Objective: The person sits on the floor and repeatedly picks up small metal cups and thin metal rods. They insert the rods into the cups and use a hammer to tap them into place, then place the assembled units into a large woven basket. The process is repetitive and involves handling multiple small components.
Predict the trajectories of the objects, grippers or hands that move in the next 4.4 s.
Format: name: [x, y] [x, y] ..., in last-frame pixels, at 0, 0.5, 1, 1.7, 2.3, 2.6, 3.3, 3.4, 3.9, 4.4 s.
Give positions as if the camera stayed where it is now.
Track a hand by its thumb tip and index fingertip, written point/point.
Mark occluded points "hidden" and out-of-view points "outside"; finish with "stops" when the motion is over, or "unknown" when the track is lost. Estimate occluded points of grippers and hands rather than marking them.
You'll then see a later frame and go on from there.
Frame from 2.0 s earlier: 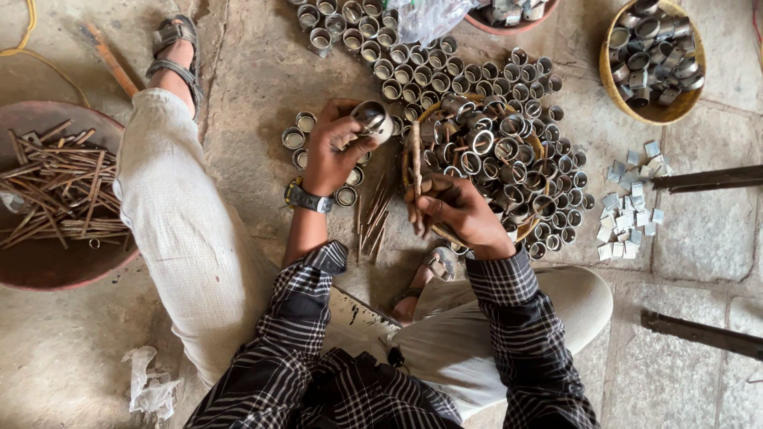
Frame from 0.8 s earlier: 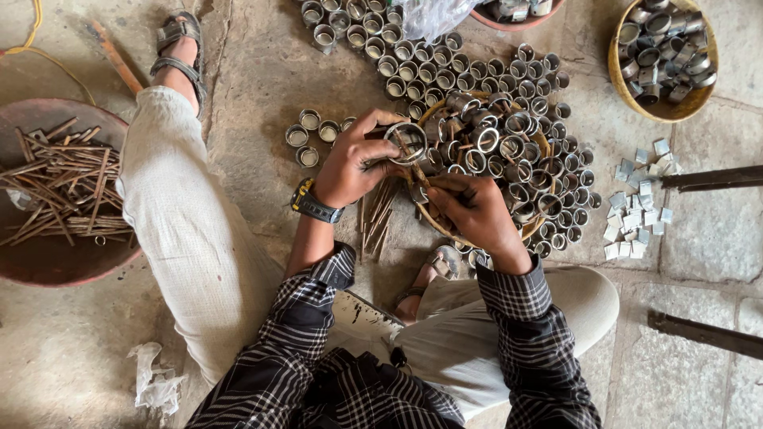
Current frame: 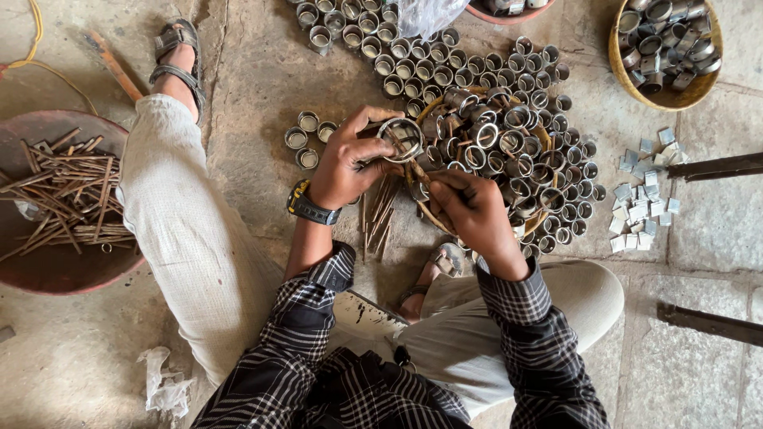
small steel cup: [399, 139] [397, 140] [399, 138] [390, 143] [378, 144] [388, 147] [385, 149] [379, 149] [376, 147] [308, 177]
thin copper-colored rod: [415, 167] [414, 166] [410, 171] [396, 175] [394, 167] [396, 174] [393, 175] hidden hidden hidden
small rusty tapping tool: [446, 179] [446, 180] [435, 179] [411, 180] [411, 177] [411, 176] [407, 176] [404, 164] hidden hidden
left hand: [391, 163]/[393, 149] [396, 162]/[395, 155] [386, 159]/[383, 113] [373, 124]/[379, 122] [371, 129]/[375, 124] [392, 129]/[396, 127] [386, 132]/[390, 132] [380, 131]/[384, 132] [353, 116]/[368, 114] [215, 29]/[209, 28]
right hand: [433, 189]/[425, 184] [432, 186]/[421, 184] [428, 183]/[418, 180] [408, 188]/[403, 199] [410, 176]/[411, 167] [404, 182]/[400, 192] [400, 178]/[394, 193] [401, 179]/[393, 184] [363, 166]/[384, 127] [293, 189]/[307, 169]

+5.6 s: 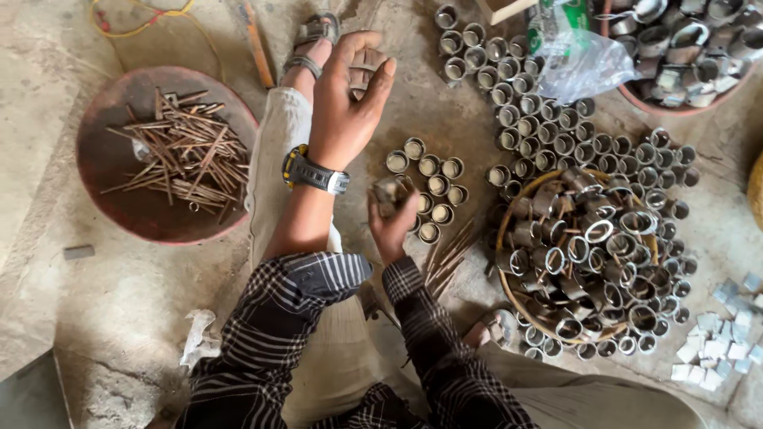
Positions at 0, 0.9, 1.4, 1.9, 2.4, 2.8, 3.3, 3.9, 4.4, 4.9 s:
small steel cup: [391, 193] [483, 166] [585, 242] [570, 242] [741, 256] [688, 227] hidden hidden hidden hidden
small steel cup: [411, 223] [411, 223] [411, 223] [411, 223] [411, 223] [411, 223] [411, 223] [411, 223] [415, 192] [471, 185]
thin copper-colored rod: hidden hidden [549, 271] [587, 242] [741, 240] [672, 211] hidden hidden hidden hidden
left hand: [391, 66]/[377, 40] [451, 159]/[439, 148] [563, 275]/[554, 261] [534, 269]/[530, 259] [492, 223]/[486, 211] [489, 220]/[482, 209] [449, 207]/[444, 202] [411, 226]/[414, 205] [424, 198]/[413, 196] [465, 190]/[461, 176]
right hand: [371, 195]/[393, 188] [503, 163]/[491, 149] [618, 255]/[608, 240] [583, 244]/[596, 236] [714, 241]/[740, 249] [675, 226]/[703, 217] [706, 232]/[705, 219] [449, 241]/[454, 240] [436, 245]/[447, 248] [497, 252]/[494, 247]

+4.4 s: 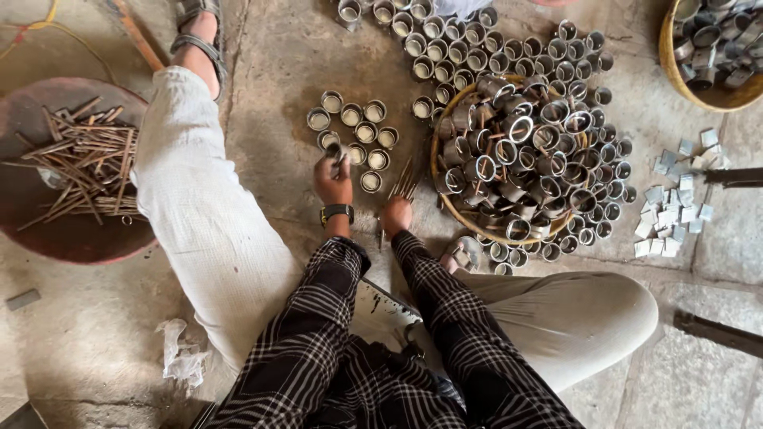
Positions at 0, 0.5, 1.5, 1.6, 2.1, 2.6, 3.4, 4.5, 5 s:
small steel cup: [336, 154] [376, 126] [405, 131] [401, 127] [438, 145] [434, 143] [435, 143] [474, 171] [500, 205]
thin copper-colored rod: hidden [416, 165] [432, 181] [452, 174] [482, 193] [464, 189] [458, 174] [467, 159] hidden
small rusty tapping tool: hidden hidden [464, 199] [466, 199] [480, 178] [481, 191] [484, 190] hidden hidden
left hand: [348, 158]/[338, 159] [374, 135]/[368, 123] [407, 153]/[394, 132] [405, 147]/[394, 130] [436, 163]/[430, 150] [437, 165]/[429, 148] [434, 167]/[428, 147] [465, 204]/[477, 171] [418, 147]/[402, 105]
right hand: [377, 201]/[389, 202] [420, 184]/[419, 181] [454, 207]/[440, 195] [458, 209]/[445, 192] [469, 184]/[471, 175] [462, 186]/[466, 181] [466, 193]/[465, 180] [491, 180]/[487, 175] [509, 207]/[514, 200]

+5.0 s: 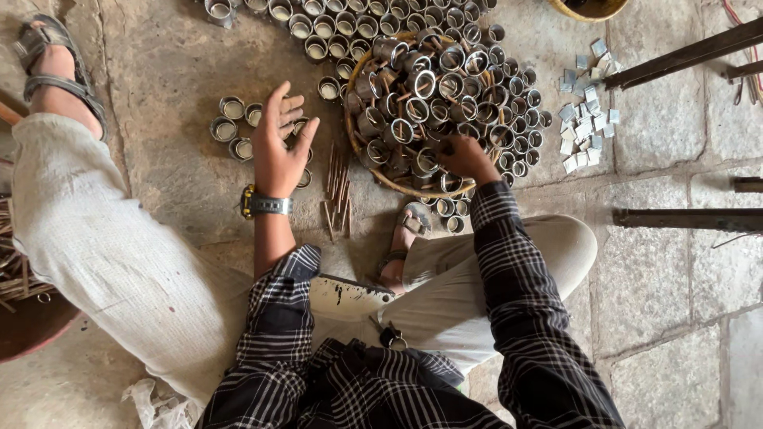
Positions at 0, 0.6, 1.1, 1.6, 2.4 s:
small steel cup: [302, 178] [302, 178] [287, 174] [269, 141] [302, 124]
thin copper-colored rod: hidden hidden hidden [338, 200] [343, 163]
left hand: [317, 120]/[285, 83] [292, 189]/[287, 179] [299, 177]/[291, 178] [280, 144]/[262, 125] [319, 140]/[308, 127]
right hand: [437, 156]/[440, 148] [396, 176]/[404, 169] [322, 232]/[336, 227] [329, 195]/[331, 196] [365, 189]/[353, 180]

